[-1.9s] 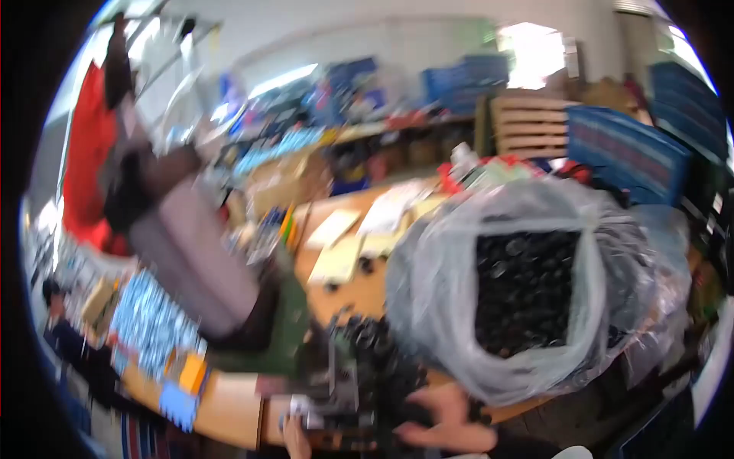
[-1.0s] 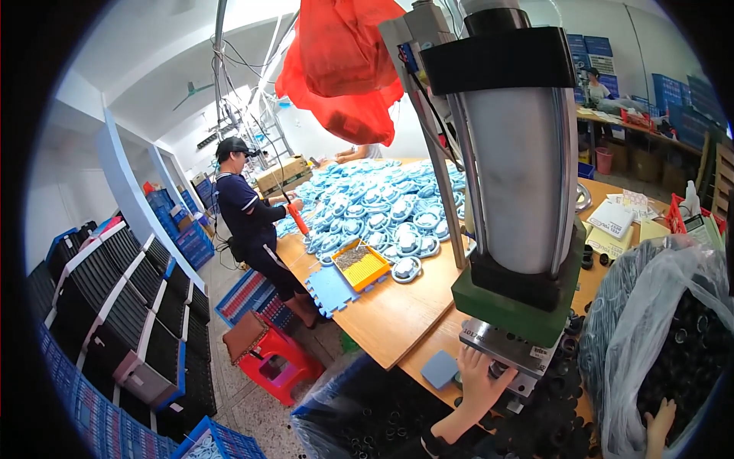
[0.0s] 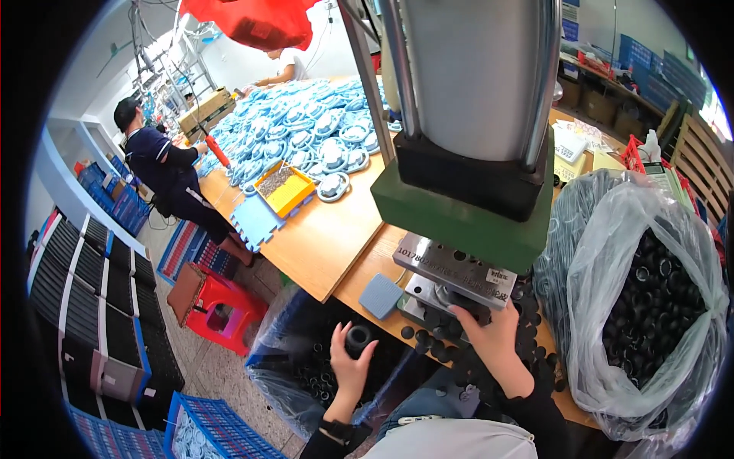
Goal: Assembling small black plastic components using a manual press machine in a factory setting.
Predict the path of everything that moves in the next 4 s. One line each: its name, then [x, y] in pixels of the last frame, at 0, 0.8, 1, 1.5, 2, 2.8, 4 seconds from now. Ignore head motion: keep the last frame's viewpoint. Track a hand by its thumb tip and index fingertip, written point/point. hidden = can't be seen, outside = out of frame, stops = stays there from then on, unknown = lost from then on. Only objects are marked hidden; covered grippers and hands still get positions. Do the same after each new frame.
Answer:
black plastic wheel: [463, 304] [436, 305] [429, 305] [414, 306] [347, 337] hidden hidden
black plastic wheel: hidden hidden hidden [647, 317] [473, 320] [448, 300] [425, 305]
left hand: [371, 344]/[340, 327] [374, 304]/[374, 290] [374, 302]/[370, 283] [430, 295]/[416, 276] [362, 341]/[337, 326] [389, 312]/[388, 294] [444, 303]/[423, 285]
right hand: [452, 310]/[465, 289] [536, 363]/[559, 329] [626, 327]/[639, 317] [634, 323]/[652, 308] [462, 335]/[485, 301] [490, 352]/[533, 313] [575, 346]/[594, 320]

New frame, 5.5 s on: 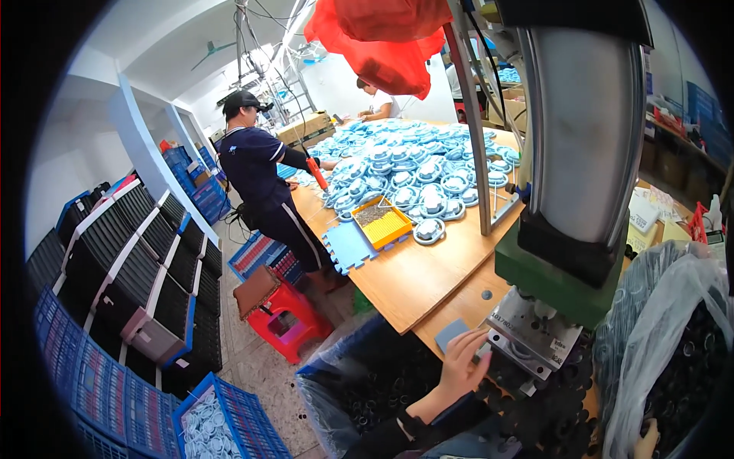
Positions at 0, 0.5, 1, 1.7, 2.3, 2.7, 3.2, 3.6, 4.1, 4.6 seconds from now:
black plastic wheel: [520, 350] [518, 347] [503, 344] hidden hidden hidden hidden hidden hidden hidden
black plastic wheel: hidden hidden [591, 389] [516, 345] [520, 346] [522, 346] [502, 352] [420, 396] hidden hidden
black plastic wheel: hidden hidden hidden hidden hidden [646, 428] [624, 402] [533, 359] [518, 352] hidden
left hand: [488, 354]/[485, 334] [537, 347]/[529, 328] [521, 347]/[508, 325] [432, 368]/[426, 347] [469, 353]/[470, 333] [538, 352]/[530, 327] [519, 357]/[500, 333] [431, 402]/[415, 380] [458, 362]/[450, 340] [456, 353]/[461, 335]
right hand: [642, 432]/[647, 420] [656, 423]/[663, 423] [573, 407]/[602, 372] [507, 375]/[543, 343] [634, 426]/[652, 407] [643, 426]/[648, 415] [614, 416]/[632, 387] [519, 359]/[536, 343] [505, 362]/[530, 340] [659, 406]/[670, 399]

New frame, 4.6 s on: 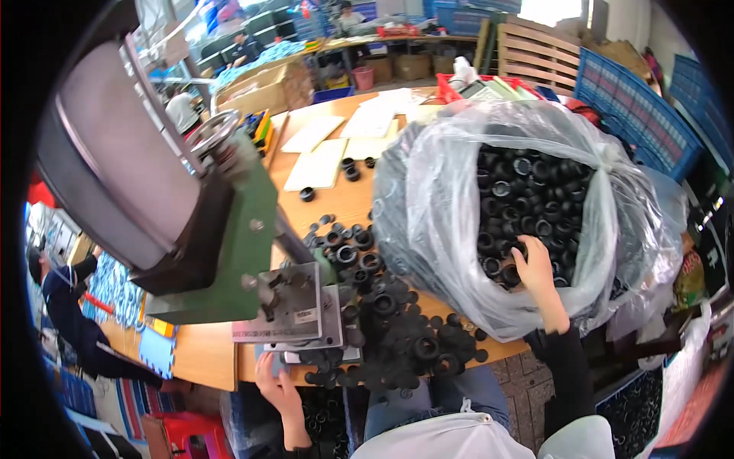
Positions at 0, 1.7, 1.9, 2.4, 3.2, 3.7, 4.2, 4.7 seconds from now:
black plastic wheel: hidden hidden hidden hidden hidden [334, 328] [332, 314] [315, 320]
left hand: [281, 370]/[270, 354] [303, 404]/[280, 401] [285, 362]/[270, 348] [290, 360]/[270, 347] [330, 315]/[300, 307] [298, 399]/[267, 403] [302, 357]/[283, 339] [290, 358]/[272, 341]
right hand: [514, 252]/[520, 239] [309, 342]/[314, 311] [364, 357]/[378, 295] [526, 274]/[530, 249] [391, 282]/[396, 253] [331, 347]/[338, 302] [335, 328]/[345, 289] [401, 279]/[416, 239]

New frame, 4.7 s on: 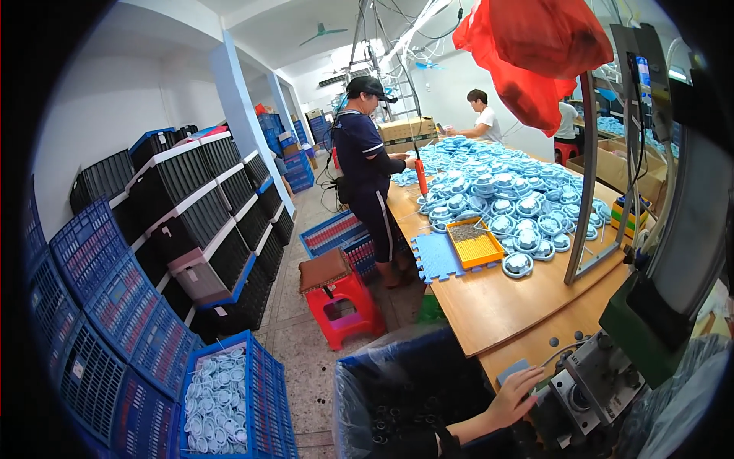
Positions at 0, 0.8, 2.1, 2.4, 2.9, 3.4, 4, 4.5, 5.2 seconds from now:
black plastic wheel: hidden hidden [565, 403] [562, 398] [555, 387] [554, 398] hidden hidden hidden
black plastic wheel: hidden hidden hidden hidden hidden outside [573, 406] [566, 400] [557, 392]
left hand: [535, 394]/[543, 373] [586, 405]/[583, 380] [516, 388]/[526, 375] [508, 390]/[517, 374] [570, 389]/[567, 357] [565, 400]/[563, 375] [494, 391]/[497, 372] [519, 382]/[525, 367] [574, 394]/[573, 370]
right hand: [634, 434]/[659, 421] [650, 446]/[653, 427] unknown

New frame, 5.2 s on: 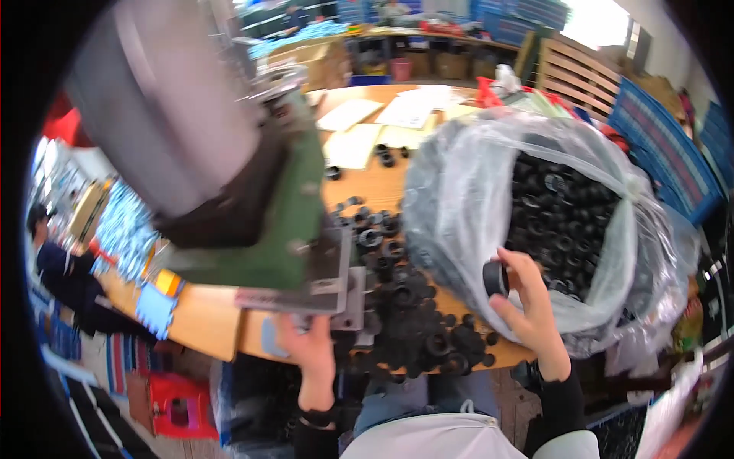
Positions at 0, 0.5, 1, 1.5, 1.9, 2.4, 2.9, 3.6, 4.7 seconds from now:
black plastic wheel: [302, 322] [274, 369] hidden hidden hidden hidden hidden hidden hidden
black plastic wheel: [495, 279] [343, 317] [326, 317] [317, 320] [309, 322] [300, 325] [271, 374] hidden hidden
black plastic wheel: hidden hidden hidden hidden hidden [542, 265] [357, 314] [320, 312] [308, 307]
left hand: [320, 307]/[294, 294] [290, 366]/[257, 359] [287, 356]/[264, 348] [275, 339]/[272, 328] [300, 330]/[270, 312] [318, 308]/[295, 296] [286, 372]/[258, 364] [292, 338]/[285, 324] [333, 297]/[301, 283]
right hand: [491, 300]/[500, 253] [335, 330]/[334, 297] [311, 321]/[318, 301] [463, 294]/[479, 269] [566, 255]/[576, 242] [553, 279]/[542, 241] [358, 330]/[356, 287] [315, 321]/[315, 298] [590, 303]/[597, 288]

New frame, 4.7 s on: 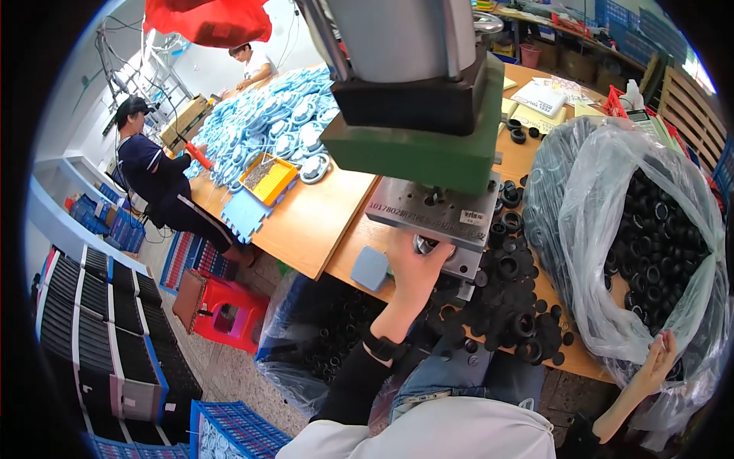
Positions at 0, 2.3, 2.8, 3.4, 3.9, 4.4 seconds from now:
black plastic wheel: hidden [457, 259] [446, 254] [427, 253] [411, 252] [365, 302]
black plastic wheel: hidden hidden hidden [686, 263] [665, 253] [459, 256]
left hand: [454, 241]/[427, 218] [401, 268]/[400, 252] [385, 267]/[382, 253] [402, 258]/[378, 234] [421, 246]/[400, 227] [384, 302]/[355, 285]
right hand: [660, 341]/[670, 330] [450, 271]/[458, 243] [458, 293]/[483, 254] [678, 268]/[694, 258] [652, 264]/[675, 244] [456, 272]/[470, 236]

